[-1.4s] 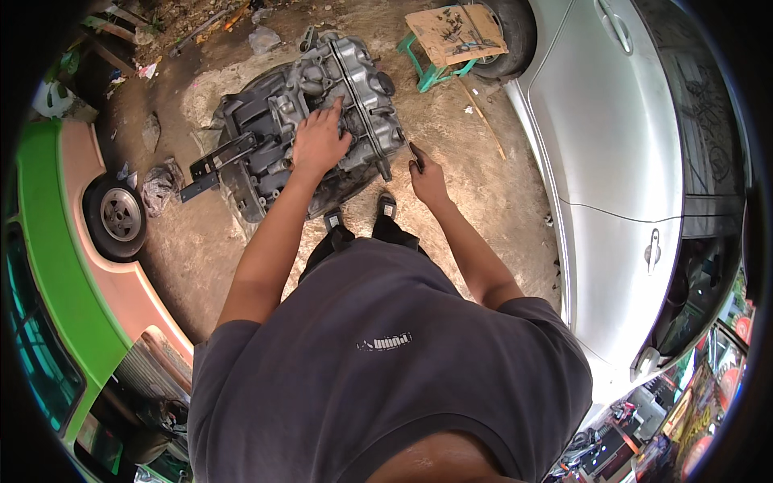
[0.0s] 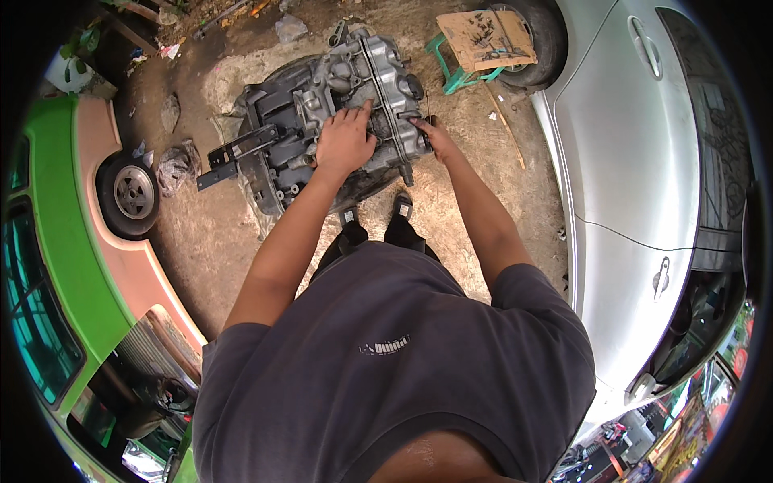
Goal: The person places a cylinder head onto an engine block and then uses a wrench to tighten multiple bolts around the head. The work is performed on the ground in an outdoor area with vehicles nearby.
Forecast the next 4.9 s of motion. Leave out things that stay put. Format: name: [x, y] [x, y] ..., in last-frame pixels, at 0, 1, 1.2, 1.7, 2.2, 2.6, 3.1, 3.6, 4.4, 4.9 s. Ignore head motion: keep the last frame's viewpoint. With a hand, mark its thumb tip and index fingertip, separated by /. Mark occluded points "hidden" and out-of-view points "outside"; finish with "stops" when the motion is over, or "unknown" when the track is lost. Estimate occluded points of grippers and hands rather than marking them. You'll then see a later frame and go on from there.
dark metal wrench: [429, 130] [434, 133] [449, 145] [441, 162] [431, 141] [422, 102] [425, 96] [438, 161] [436, 165] [418, 125]
right hand: [412, 118]/[419, 119] [419, 119]/[427, 125] [449, 141]/[448, 138] [437, 163]/[436, 149] [439, 151]/[439, 147] [431, 113]/[427, 102] [423, 115]/[416, 85] [427, 147]/[429, 156] [431, 175]/[432, 157] [433, 141]/[432, 138]

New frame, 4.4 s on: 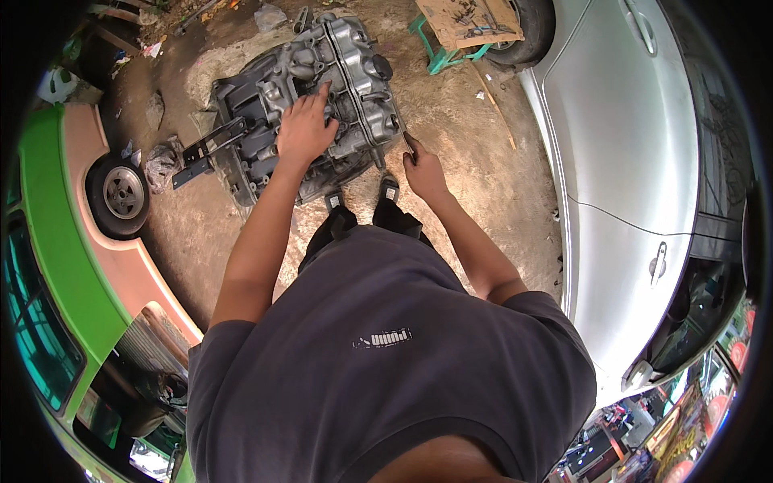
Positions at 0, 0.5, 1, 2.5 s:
dark metal wrench: [411, 147] [386, 106] [400, 78] [423, 134]
right hand: [405, 158]/[407, 139] [403, 122]/[402, 119] [393, 94]/[387, 68] [417, 138]/[412, 125]

